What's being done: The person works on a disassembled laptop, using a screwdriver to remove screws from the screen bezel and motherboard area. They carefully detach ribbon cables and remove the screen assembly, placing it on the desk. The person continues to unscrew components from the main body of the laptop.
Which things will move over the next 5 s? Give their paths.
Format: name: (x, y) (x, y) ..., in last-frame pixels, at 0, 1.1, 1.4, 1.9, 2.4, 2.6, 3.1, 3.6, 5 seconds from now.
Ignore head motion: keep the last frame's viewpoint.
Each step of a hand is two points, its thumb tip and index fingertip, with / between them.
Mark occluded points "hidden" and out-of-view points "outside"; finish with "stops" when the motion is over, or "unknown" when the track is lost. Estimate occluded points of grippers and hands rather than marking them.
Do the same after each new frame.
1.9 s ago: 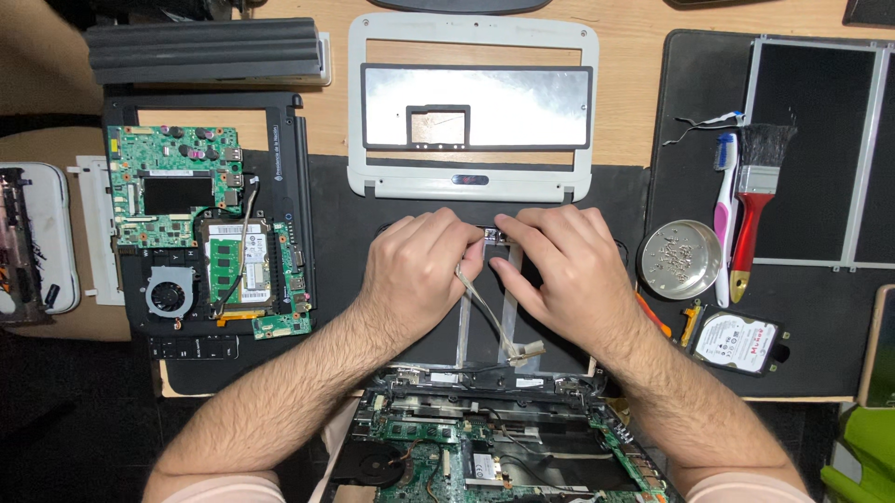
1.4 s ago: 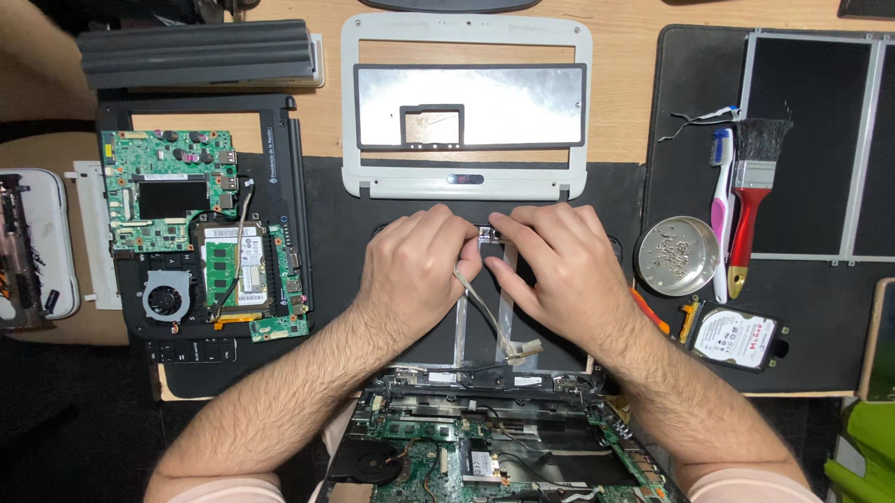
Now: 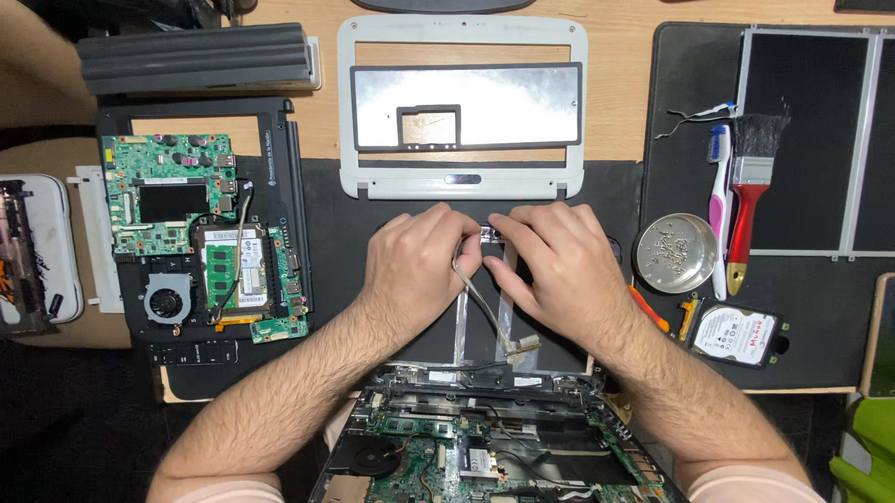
left hand: (470, 232)/(468, 236) (472, 233)/(470, 233) (477, 235)/(477, 233) (484, 247)/(484, 247) (471, 252)/(492, 252) (460, 252)/(490, 255) (470, 258)/(482, 264) (470, 243)/(477, 238) (472, 233)/(467, 240)
right hand: (492, 256)/(493, 220) (493, 255)/(493, 219) (496, 248)/(493, 226) (497, 246)/(493, 241) (497, 245)/(491, 241) (500, 243)/(493, 242) (498, 250)/(495, 249) (494, 251)/(496, 244) (497, 253)/(504, 257)

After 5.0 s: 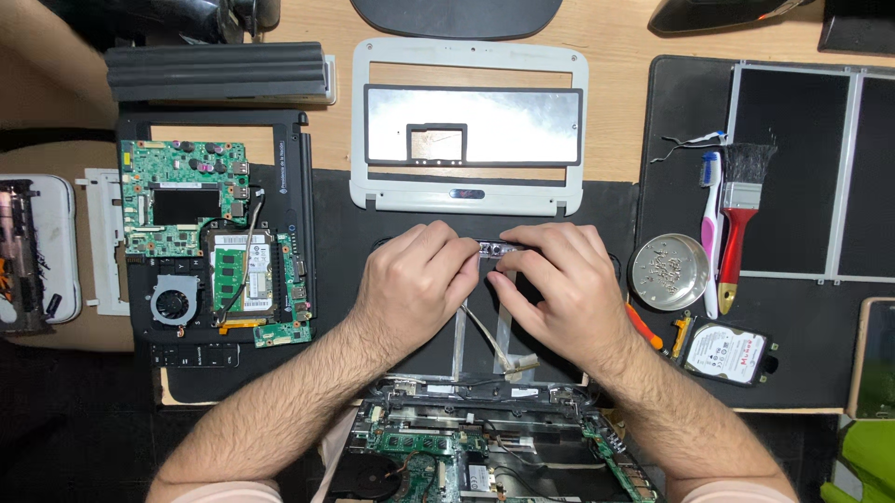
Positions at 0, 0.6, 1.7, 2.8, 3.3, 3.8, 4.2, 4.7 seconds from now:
left hand: (475, 247)/(469, 253) (468, 244)/(464, 257) (474, 247)/(469, 256) (481, 251)/(462, 261) (469, 254)/(455, 258) (460, 254)/(457, 259) stops
right hand: (498, 266)/(504, 270) (497, 266)/(504, 271) (497, 267)/(507, 272) (497, 267)/(505, 272) (497, 267)/(505, 267) (491, 271)/(481, 246) (489, 273)/(479, 250) (492, 273)/(491, 236)

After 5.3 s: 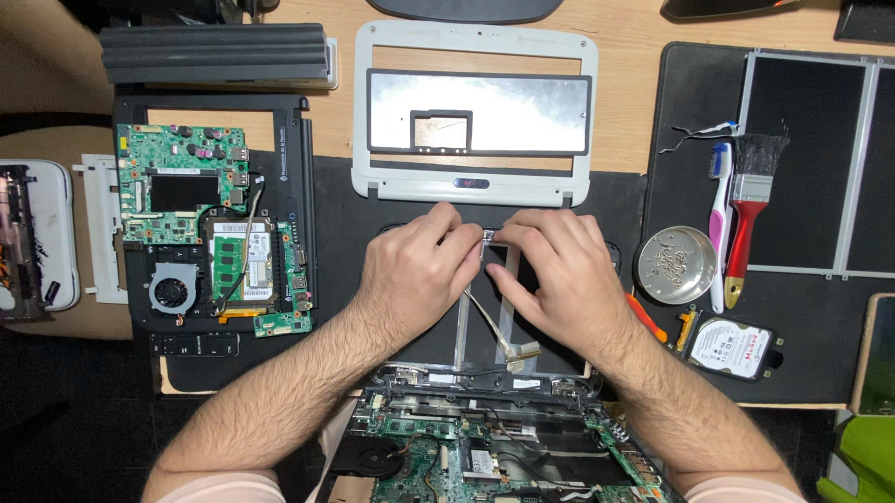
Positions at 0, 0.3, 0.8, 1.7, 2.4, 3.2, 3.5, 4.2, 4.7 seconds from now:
left hand: (480, 236)/(470, 241) (481, 239)/(469, 246) (475, 237)/(474, 238) (482, 238)/(472, 241) (479, 236)/(475, 236) (475, 235)/(473, 237) (476, 235)/(472, 238) (474, 234)/(475, 237) (474, 259)/(487, 237)

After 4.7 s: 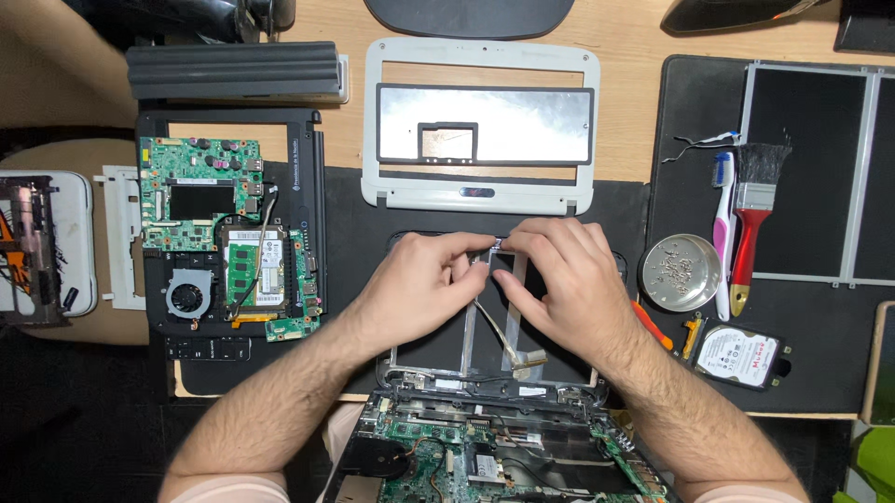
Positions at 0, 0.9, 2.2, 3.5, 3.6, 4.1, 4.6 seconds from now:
orange-handled screwdriver: (647, 321) (647, 321) (647, 321) (634, 335) (634, 338) (593, 260) (524, 206)
left hand: (480, 265)/(493, 244) (472, 313)/(501, 264) (493, 249)/(483, 246) (480, 274)/(479, 230) (481, 275)/(479, 230) (486, 277)/(481, 232) (473, 273)/(469, 238)
right hand: (502, 268)/(506, 245) (509, 264)/(512, 241) (508, 261)/(511, 242) (642, 360)/(661, 349) (643, 375)/(653, 337) (575, 293)/(585, 255) (503, 215)/(513, 199)

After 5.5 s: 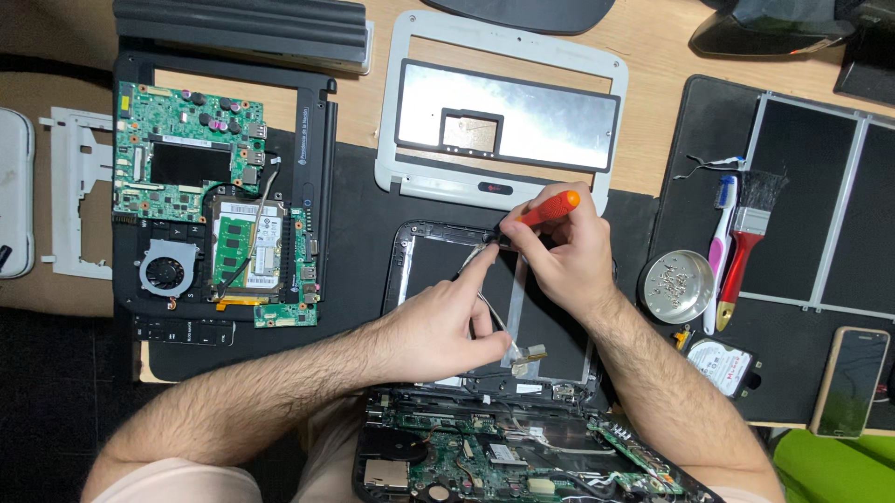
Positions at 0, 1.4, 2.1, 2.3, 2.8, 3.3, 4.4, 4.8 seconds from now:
orange-handled screwdriver: (537, 215) (538, 211) (552, 205) (552, 206) (562, 202) (561, 203) stops
left hand: (505, 345)/(493, 254) (500, 325)/(508, 261) (484, 249)/(471, 250) (488, 247)/(478, 248) (487, 247)/(478, 250) (488, 247)/(479, 250) (493, 243)/(487, 246) (491, 240)/(487, 246)
right hand: (512, 219)/(538, 207) (516, 215)/(538, 201) (525, 213)/(545, 197) (526, 214)/(545, 197) (538, 206)/(555, 192) stops

